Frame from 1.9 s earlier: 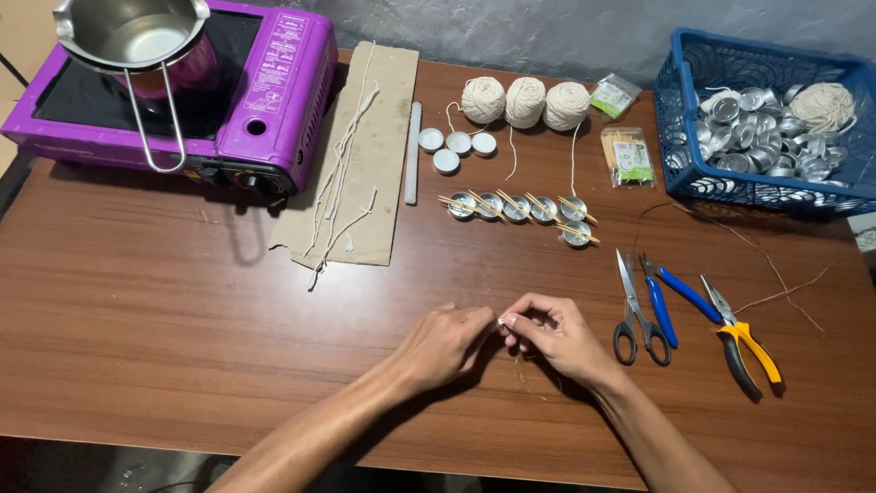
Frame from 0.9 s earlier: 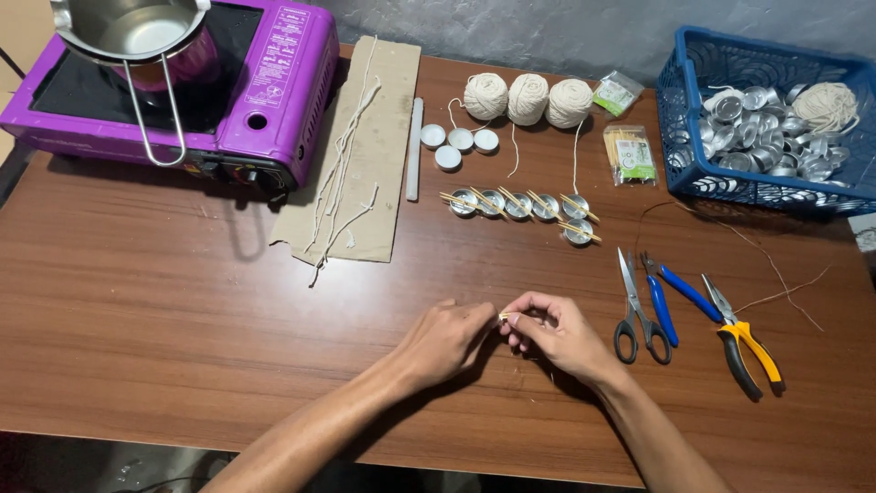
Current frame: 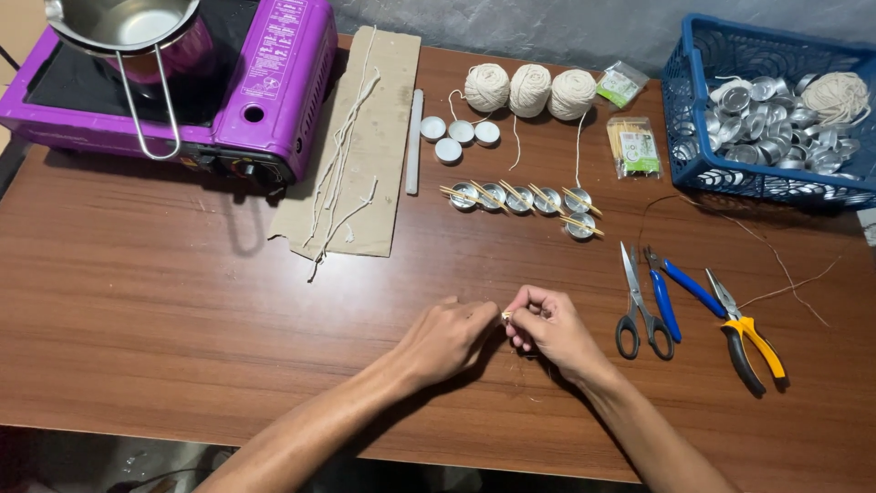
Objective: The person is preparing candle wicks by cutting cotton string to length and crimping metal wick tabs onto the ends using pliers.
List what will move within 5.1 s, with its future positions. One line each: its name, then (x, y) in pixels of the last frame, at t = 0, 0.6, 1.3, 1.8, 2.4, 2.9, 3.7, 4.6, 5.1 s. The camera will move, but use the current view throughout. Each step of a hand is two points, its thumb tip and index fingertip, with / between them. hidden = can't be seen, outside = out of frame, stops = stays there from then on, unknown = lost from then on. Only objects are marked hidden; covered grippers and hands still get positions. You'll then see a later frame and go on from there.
pair of wooden toothpicks: (505, 315) (503, 307) (504, 314) (503, 328) (492, 305) (492, 299) (499, 307) stops
blue-handled wire cutters: (669, 283) (669, 283) (669, 283) (669, 283) (669, 283) (669, 283) (669, 277) (567, 313) (557, 315)
thin curled copper wire: (530, 370) (531, 363) (527, 368) (525, 366) (513, 354) (519, 351) (553, 331) (545, 353) (546, 354)
left hand: (489, 327)/(487, 333) (492, 321)/(485, 328) (491, 314)/(482, 332) (487, 327)/(483, 344) (483, 308)/(485, 322) (484, 299)/(487, 321) (490, 305)/(472, 327) stops
right hand: (508, 315)/(505, 317) (507, 318)/(499, 309) (499, 318)/(494, 314) (515, 320)/(513, 323) (510, 317)/(503, 313) (507, 319)/(502, 308) (658, 297)/(679, 290) (548, 325)/(573, 323) (539, 323)/(556, 325)

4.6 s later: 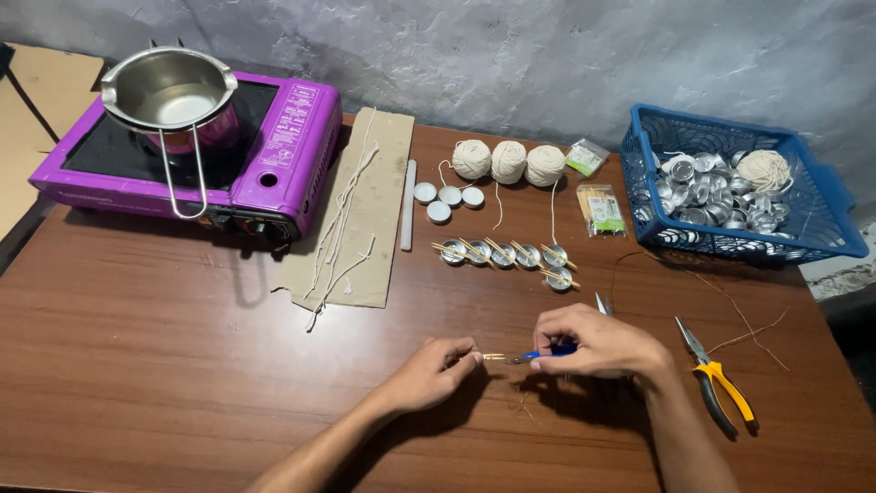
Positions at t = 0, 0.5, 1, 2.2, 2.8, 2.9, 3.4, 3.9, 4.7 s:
pair of wooden toothpicks: (489, 356) (489, 357) (489, 356) (488, 351) (473, 334) (474, 332) (476, 334) stops
blue-handled wire cutters: (547, 353) (538, 355) (537, 354) (531, 349) (617, 314) (631, 314) (647, 317) (659, 328) (659, 328)
thin curled copper wire: (530, 390) (530, 391) (529, 390) (540, 394) (540, 394) (540, 394) (540, 394) (543, 391) (687, 283)
left hand: (479, 355)/(467, 374) (480, 355)/(466, 375) (482, 354)/(471, 376) (480, 351)/(463, 370) (467, 335)/(466, 356) (468, 334)/(467, 356) (468, 336)/(463, 357) stops
right hand: (532, 367)/(555, 364) (524, 364)/(539, 367) (524, 365)/(539, 365) (514, 359)/(555, 354) (612, 329)/(626, 329) (627, 324)/(636, 323) (639, 323)/(655, 325) (540, 414)/(529, 382) (684, 305)/(694, 270)

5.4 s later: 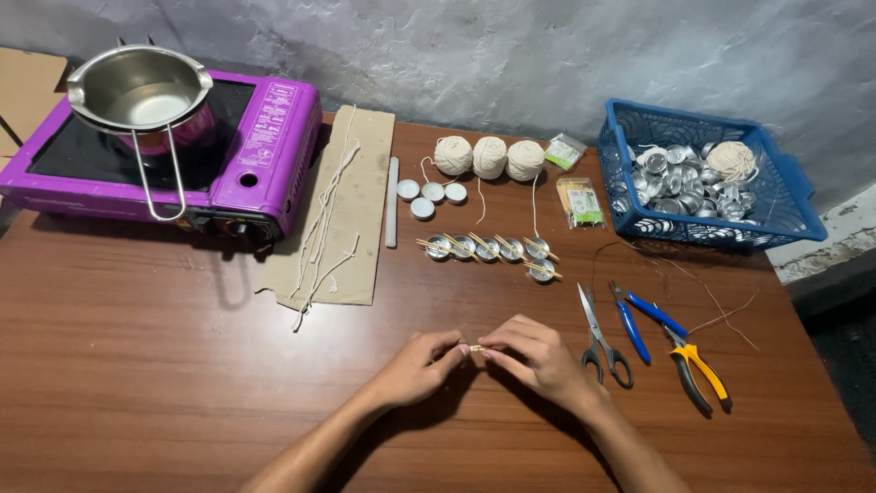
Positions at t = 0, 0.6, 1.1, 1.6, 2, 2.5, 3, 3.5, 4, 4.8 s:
yellow and black needle-nose pliers: (686, 353) (686, 353) (686, 353) (690, 356) (712, 379) (775, 420) (598, 368) (542, 358) stops
right hand: (484, 353)/(479, 346) (483, 358)/(481, 348) (581, 336)/(585, 323) (678, 370)/(715, 360) (712, 403)/(723, 398) (777, 426)/(805, 468) (589, 389)/(593, 377) (537, 379)/(545, 367) stops

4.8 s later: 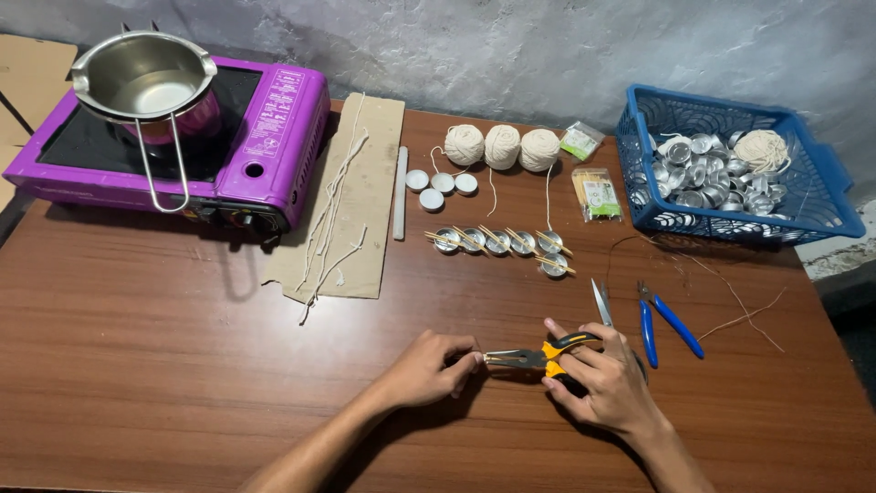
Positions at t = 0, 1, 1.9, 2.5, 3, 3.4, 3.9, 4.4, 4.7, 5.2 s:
right hand: (546, 379)/(557, 366) (547, 380)/(579, 373) (546, 375)/(556, 344) (548, 374)/(557, 345) (548, 373)/(558, 346) (548, 373)/(558, 346) (550, 375)/(566, 356) (562, 368)/(589, 369) (540, 368)/(560, 363) (494, 370)/(494, 357)

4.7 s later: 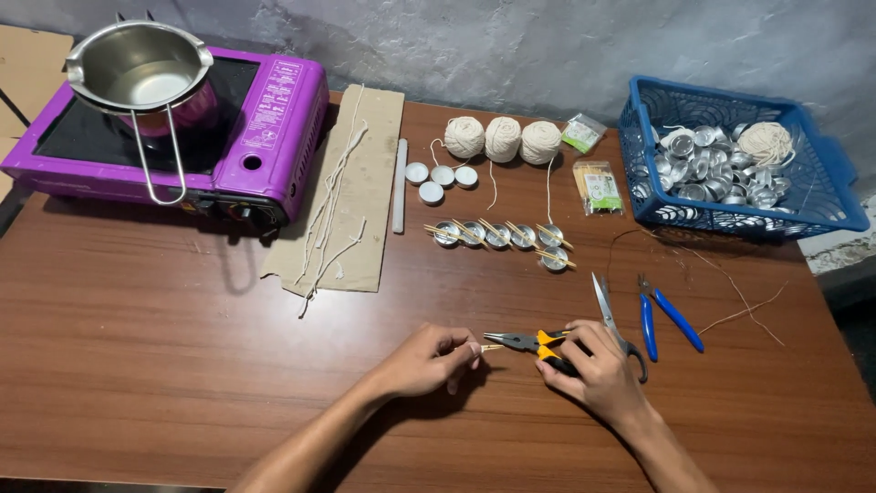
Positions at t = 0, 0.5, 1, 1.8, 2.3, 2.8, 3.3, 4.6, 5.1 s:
yellow and black needle-nose pliers: (545, 345) (554, 346) (554, 346) (554, 346) (554, 346) (544, 346) (570, 328) (544, 355) (544, 354)
left hand: (480, 345)/(473, 370) (482, 356)/(476, 374) (485, 363)/(497, 361) (480, 349)/(479, 370) (476, 343)/(472, 366) (475, 339)/(473, 364) (476, 343)/(472, 368) stops
right hand: (540, 362)/(561, 357) (494, 364)/(494, 351) (493, 353)/(497, 369) (489, 358)/(487, 345) (502, 363)/(504, 317) (541, 365)/(557, 346) (568, 348)/(572, 344) (536, 377)/(558, 370) (537, 378)/(559, 369)

